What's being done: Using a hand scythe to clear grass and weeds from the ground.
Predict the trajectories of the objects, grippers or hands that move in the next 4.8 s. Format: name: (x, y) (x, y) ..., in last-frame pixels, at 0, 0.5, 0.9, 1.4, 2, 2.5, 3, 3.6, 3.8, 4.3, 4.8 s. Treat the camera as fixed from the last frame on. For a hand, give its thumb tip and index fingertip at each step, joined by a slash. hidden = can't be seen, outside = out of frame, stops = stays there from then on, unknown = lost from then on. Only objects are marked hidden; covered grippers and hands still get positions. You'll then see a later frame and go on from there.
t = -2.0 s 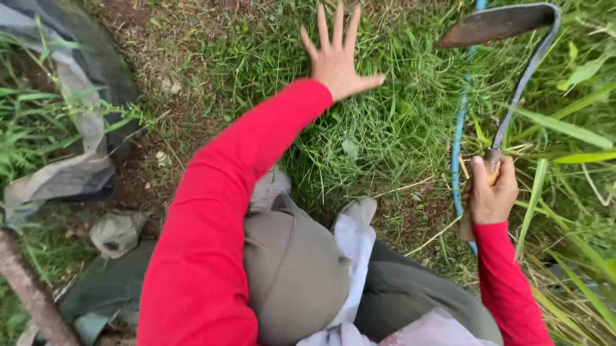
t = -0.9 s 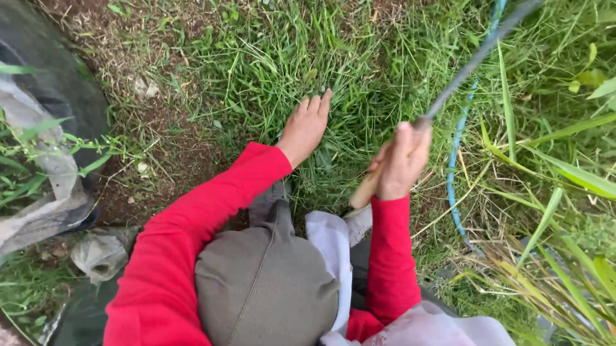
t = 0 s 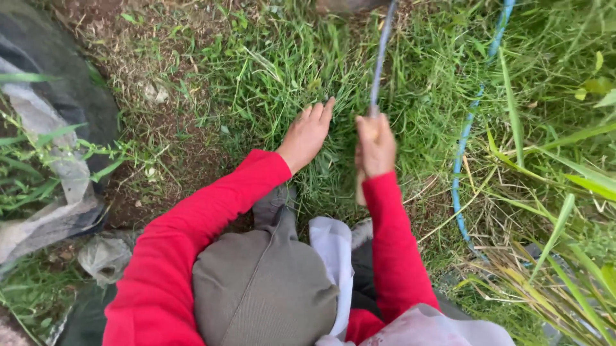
hand scythe with wooden handle: (379, 65) (343, 70) (378, 137) (366, 89) (385, 86) (332, 91) (332, 136) (292, 76) (283, 83) (319, 115) (351, 103)
bunch of cut grass and weeds: (325, 111) (303, 158) stops
left hand: (319, 121)/(330, 94) (318, 152)/(322, 132) (286, 100)/(266, 71) (289, 133)/(279, 99) (287, 133)/(281, 101) (202, 94)/(178, 72) (168, 70)/(155, 58) (268, 136)/(250, 105) (267, 143)/(256, 114) (205, 165)/(211, 161) unknown
right hand: (361, 117)/(365, 111) (332, 120)/(336, 115) (353, 184)/(351, 185) (351, 133)/(349, 133) (366, 126)/(363, 135) (324, 136)/(325, 141) (345, 184)/(347, 181) (297, 126)/(302, 117) (297, 137)/(304, 140) (338, 164)/(351, 159) (348, 163)/(350, 163)

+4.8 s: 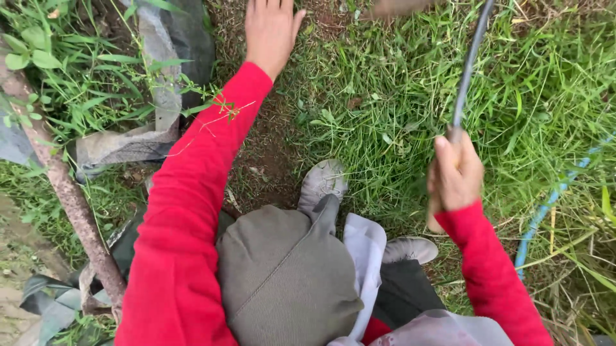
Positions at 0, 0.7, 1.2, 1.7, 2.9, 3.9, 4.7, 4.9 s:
hand scythe with wooden handle: (465, 79) (474, 76) (596, 141) (511, 35) (439, 135) (397, 73) (465, 91) (457, 88)
right hand: (439, 140)/(440, 142) (480, 139)/(498, 140) (535, 206)/(540, 212) (484, 80)/(489, 78) (426, 186)/(428, 196) (398, 106)/(399, 105) (444, 112)/(447, 108) (443, 123)/(444, 128)

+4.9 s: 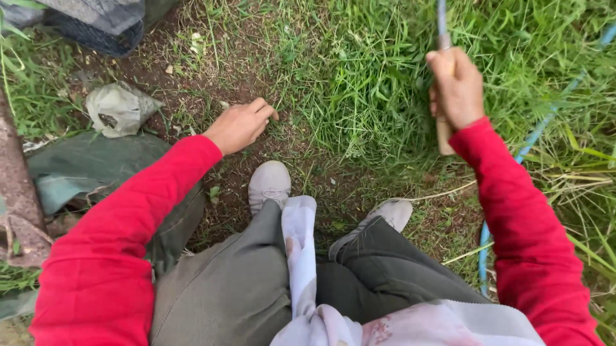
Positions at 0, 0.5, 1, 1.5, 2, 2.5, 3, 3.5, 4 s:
hand scythe with wooden handle: (442, 17) (427, 17) (405, 15) (398, 18) (414, 16) (393, 50) (392, 107) (389, 102) (403, 29)
left hand: (265, 124)/(273, 117) (265, 128)/(273, 121) (265, 130)/(272, 123) (265, 131)/(272, 125) (264, 138)/(271, 130) (273, 139)/(262, 136) (279, 172)/(271, 158) (276, 177)/(270, 161) (277, 179)/(271, 164)
right hand: (432, 57)/(434, 65) (418, 57)/(421, 65) (400, 50)/(404, 59) (395, 60)/(399, 66) (407, 44)/(411, 53) (390, 95)/(395, 97) (395, 159)/(405, 158) (394, 150)/(398, 157) (399, 71)/(395, 79)

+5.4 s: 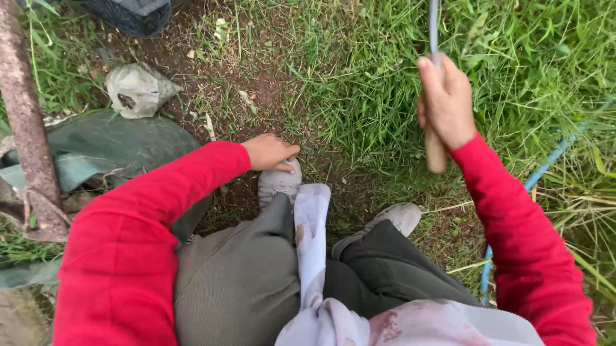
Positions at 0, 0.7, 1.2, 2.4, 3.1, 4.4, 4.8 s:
hand scythe with wooden handle: (434, 29) (442, 105) (472, 44) (516, 176) (580, 13) (464, 55) (464, 76)
bunch of cut grass and weeds: (375, 111) (375, 111) (375, 111) (375, 111) (436, 47) (441, 40) (440, 30)
right hand: (420, 63)/(415, 72) (456, 155)/(456, 163) (471, 66)/(465, 75) (480, 222)/(470, 225) (530, 39)/(531, 44) (445, 89)/(446, 93) (445, 117)/(444, 122)

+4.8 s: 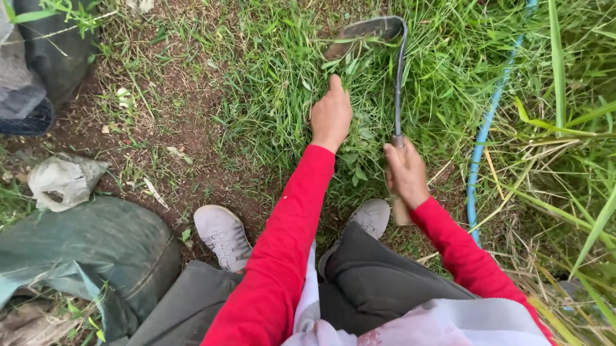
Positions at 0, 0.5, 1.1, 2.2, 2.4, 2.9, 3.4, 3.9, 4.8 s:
hand scythe with wooden handle: (398, 101) (401, 77) (407, 83) (414, 86) (474, 67) (386, 69) (337, 72) (336, 75) (343, 97)
bunch of cut grass and weeds: (354, 96) (350, 103) (348, 112) (353, 153) (339, 175) (339, 175) (292, 120) (291, 119) (309, 175)
left hand: (347, 91)/(336, 84) (343, 92)/(332, 79) (339, 94)/(328, 81) (352, 166)/(338, 159) (355, 153)/(312, 118) (306, 81)/(254, 63) (294, 86)/(284, 98) (287, 90)/(278, 96) (303, 180)/(300, 175)
right hand: (388, 146)/(388, 148) (394, 120)/(397, 117) (398, 133)/(399, 135) (408, 137)/(412, 143) (442, 117)/(445, 123) (380, 118)/(384, 123) (340, 116)/(346, 118) (345, 119)/(351, 117) (348, 144)/(355, 145)

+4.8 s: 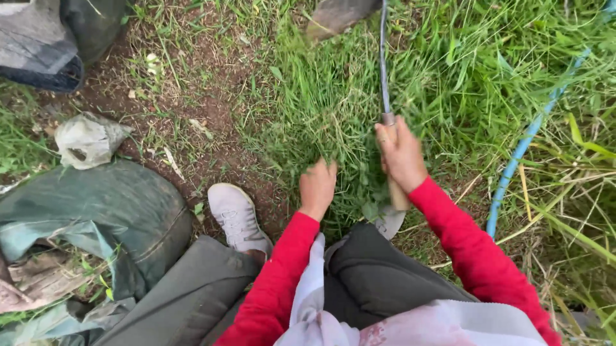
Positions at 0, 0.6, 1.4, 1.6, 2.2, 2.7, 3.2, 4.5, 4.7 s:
hand scythe with wooden handle: (383, 77) (461, 9) (393, 20) (398, 39) (358, 80) (357, 101) (379, 111) (447, 65) (429, 38)
bunch of cut grass and weeds: (339, 154) (356, 155) (356, 155) (356, 155) (323, 100) (335, 146) (344, 172) (348, 167) (364, 137)
left hand: (330, 162)/(327, 157) outside (323, 80)/(279, 59) (304, 80)/(286, 75) (307, 78)/(298, 81) (319, 112)/(316, 109) (341, 168)/(323, 151) (338, 45)/(316, 25) (362, 100)/(356, 60)
right hand: (383, 124)/(389, 127) (439, 37)/(440, 51) (385, 73)/(393, 79) (387, 93)/(393, 98) (363, 125)/(367, 125) (370, 153)/(384, 153) (388, 164)/(400, 169) (430, 109)/(431, 117) (417, 69)/(416, 78)

